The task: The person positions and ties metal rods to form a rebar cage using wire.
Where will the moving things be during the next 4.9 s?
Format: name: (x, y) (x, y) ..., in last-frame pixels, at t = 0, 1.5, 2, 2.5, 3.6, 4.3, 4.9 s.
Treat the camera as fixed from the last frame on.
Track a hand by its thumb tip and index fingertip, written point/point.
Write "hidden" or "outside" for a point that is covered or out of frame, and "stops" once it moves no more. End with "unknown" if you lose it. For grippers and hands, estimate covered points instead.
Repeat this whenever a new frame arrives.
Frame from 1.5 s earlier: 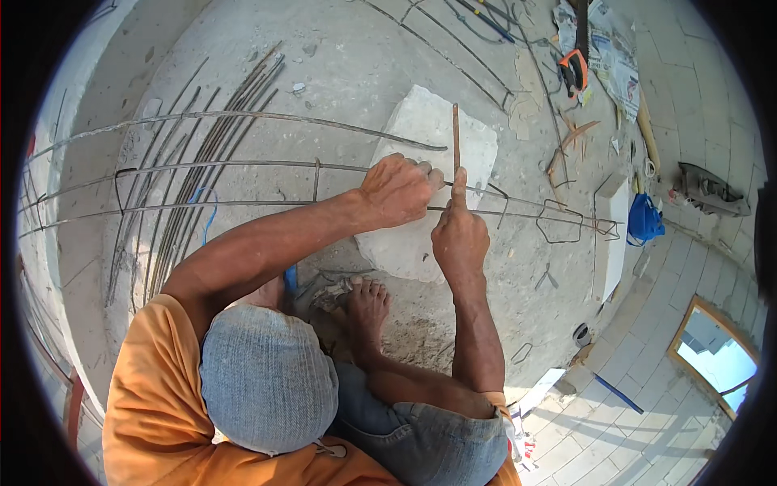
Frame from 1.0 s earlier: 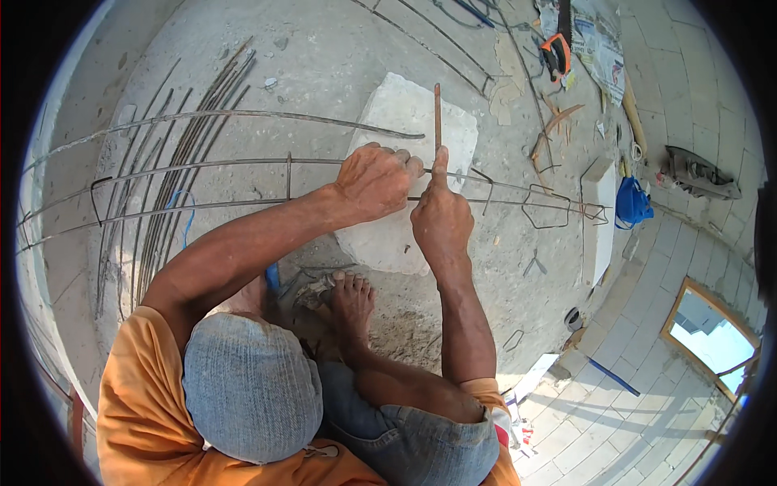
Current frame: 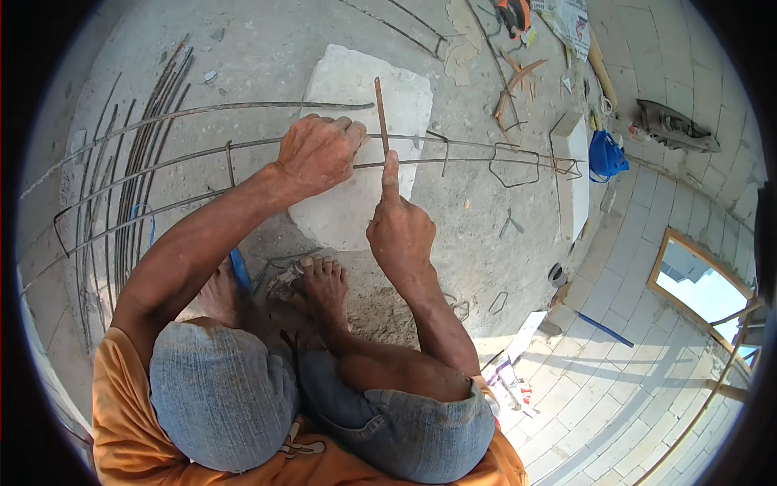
rusty hacksaw blade: (384, 129) (392, 121) (384, 91) (389, 105) (393, 117) stops
long rebar cage with stirrups: (229, 148) (228, 137) (227, 141) (227, 132) (234, 140) (228, 136) (225, 130)
left hand: (356, 137)/(355, 133) (358, 125)/(358, 121) (354, 132)/(359, 126) (353, 121)/(358, 116) (356, 134)/(365, 129) (355, 126)/(356, 121) (345, 115)/(352, 108)
right hand: (383, 205)/(398, 149) (390, 206)/(406, 150) (393, 170)/(404, 113) (388, 182)/(400, 127) (395, 193)/(410, 137) (398, 203)/(408, 144) (390, 198)/(409, 150)

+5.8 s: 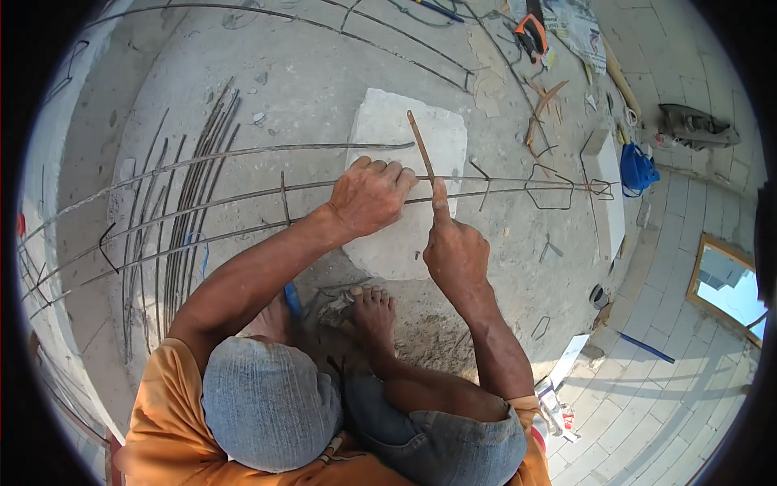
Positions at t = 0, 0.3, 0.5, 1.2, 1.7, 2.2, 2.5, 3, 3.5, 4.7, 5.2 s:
rusty hacksaw blade: (425, 158) (426, 156) (427, 166) (428, 149) (433, 165) (428, 140) (424, 146) (429, 167) (426, 151) (466, 149) (444, 173)
left hand: (393, 184)/(400, 176) (399, 190)/(403, 183) (403, 174)/(404, 171) (409, 167)/(407, 166) (403, 170)/(405, 167) (406, 189)/(413, 183) (403, 189)/(405, 183) (396, 180)/(399, 174) (401, 185)/(405, 178) (393, 182)/(398, 177) (403, 171)/(403, 160)
right hand: (439, 235)/(445, 181) (439, 229)/(443, 178) (447, 237)/(451, 184) (451, 228)/(454, 174) (448, 245)/(451, 192) (445, 210)/(447, 156) (444, 220)/(445, 167) (444, 238)/(447, 185) (444, 224)/(447, 170) (459, 204)/(478, 156) (444, 224)/(464, 184)

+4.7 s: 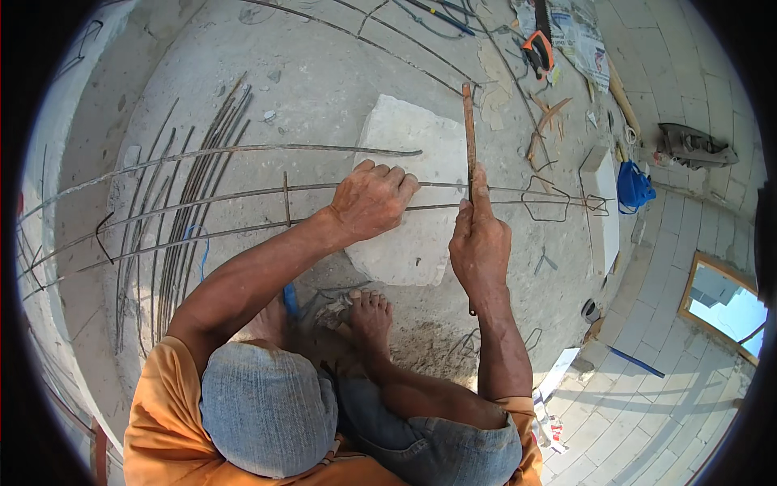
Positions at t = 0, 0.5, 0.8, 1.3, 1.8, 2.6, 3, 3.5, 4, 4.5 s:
rusty hacksaw blade: (471, 158) (448, 180) (432, 173) (428, 164) (431, 178) (413, 136) (437, 182) (419, 147) (427, 181) (426, 176)
left hand: (398, 186)/(403, 181) (409, 176)/(408, 166) (407, 176)/(404, 168) (405, 177)/(399, 175) (398, 181)/(397, 178) (399, 185)/(392, 184) (403, 192)/(405, 186) (393, 199)/(397, 194) stops
right hand: (462, 211)/(482, 165) (445, 230)/(467, 192) (429, 228)/(449, 187) (432, 237)/(446, 187) (431, 252)/(445, 202) (423, 208)/(433, 156) (437, 252)/(450, 203) (426, 212)/(434, 165) (427, 255)/(439, 204) (429, 248)/(438, 197)

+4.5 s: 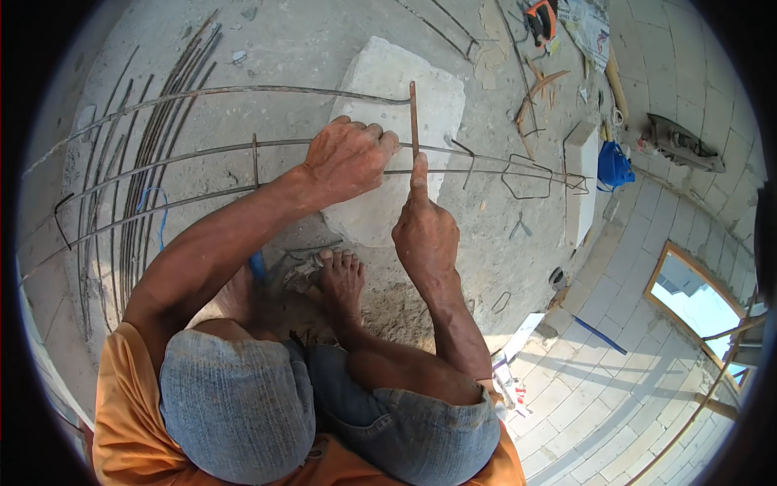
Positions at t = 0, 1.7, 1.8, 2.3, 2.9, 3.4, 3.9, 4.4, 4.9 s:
rusty hacksaw blade: (414, 131) (417, 152) (418, 157) (411, 135) (412, 108) (423, 117) (413, 152) (407, 124) (425, 95)
right hand: (411, 211)/(427, 156) (410, 222)/(434, 169) (411, 225)/(434, 172) (403, 216)/(426, 168) (399, 200)/(425, 146) (404, 195)/(431, 145) (397, 208)/(423, 158) (400, 201)/(424, 150) (406, 186)/(429, 134)

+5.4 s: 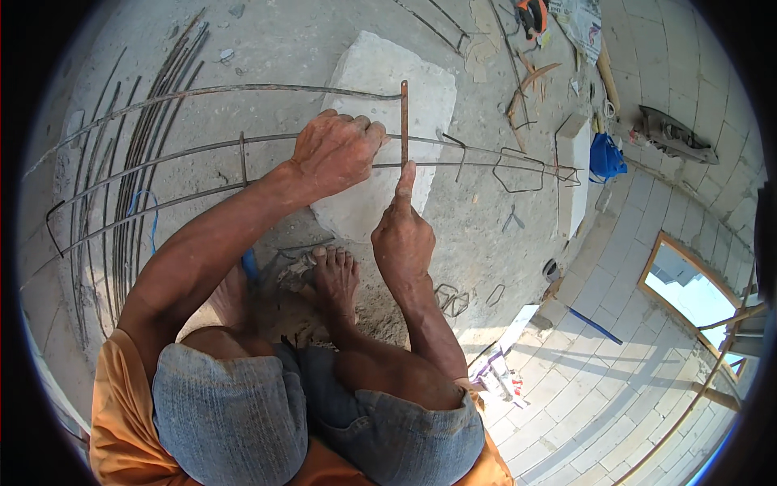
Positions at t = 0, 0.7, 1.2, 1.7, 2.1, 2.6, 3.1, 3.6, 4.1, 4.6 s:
rusty hacksaw blade: (404, 136) (396, 103) (400, 100) (402, 128) (402, 101) (405, 143) (402, 129) (404, 141) (472, 145) (420, 153)
left hand: (375, 140)/(370, 137) (369, 134)/(366, 131) (374, 136)/(366, 135) (375, 140)/(368, 139) (376, 139)/(371, 137) (375, 140)/(369, 139) (378, 135)/(371, 132) (377, 142)/(375, 133) (369, 138)/(374, 127) (377, 177)/(383, 152)
right hand: (387, 214)/(414, 161) (385, 194)/(407, 138) (389, 178)/(413, 129) (392, 193)/(415, 140) (393, 183)/(419, 131) (391, 203)/(417, 153) (396, 209)/(417, 158) (407, 212)/(426, 164) (440, 205)/(478, 172) (403, 213)/(435, 181)

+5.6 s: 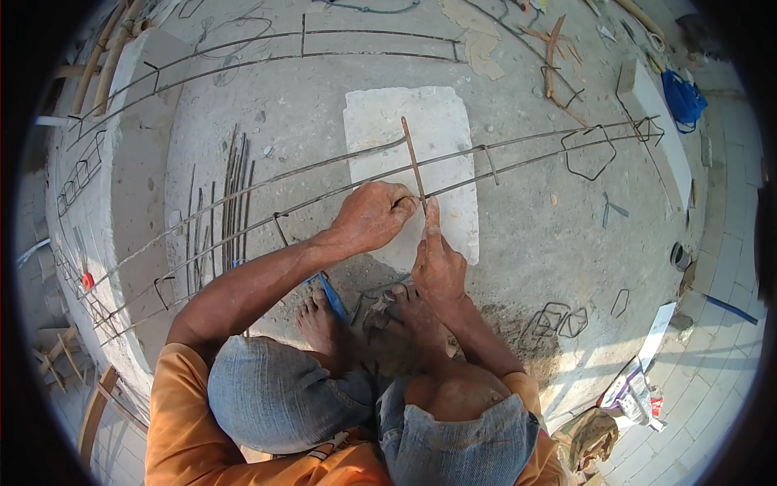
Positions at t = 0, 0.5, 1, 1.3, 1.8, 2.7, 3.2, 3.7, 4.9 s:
rusty hacksaw blade: (416, 173) (415, 143) (423, 171) (419, 155) (418, 151) (421, 140) (442, 153) (451, 171) (450, 118)
long rebar cage with stirrups: (277, 217) (267, 217) (280, 216) (276, 216) (279, 215) (282, 211) (294, 220) (287, 201) (299, 191)
left hand: (410, 200)/(405, 205) (410, 179)/(403, 184) (418, 203)/(413, 204) (413, 194)/(410, 194) (415, 197)/(410, 202) (424, 199)/(420, 200) (422, 198)/(418, 199) (429, 190)/(424, 194) (436, 174)/(428, 180)
right hand: (423, 237)/(436, 195) (430, 229)/(446, 171) (432, 244)/(447, 196) (434, 235)/(448, 183) (440, 234)/(445, 184) (445, 226)/(454, 175) (451, 231)/(459, 180) (454, 239)/(470, 185) (458, 215)/(475, 160)

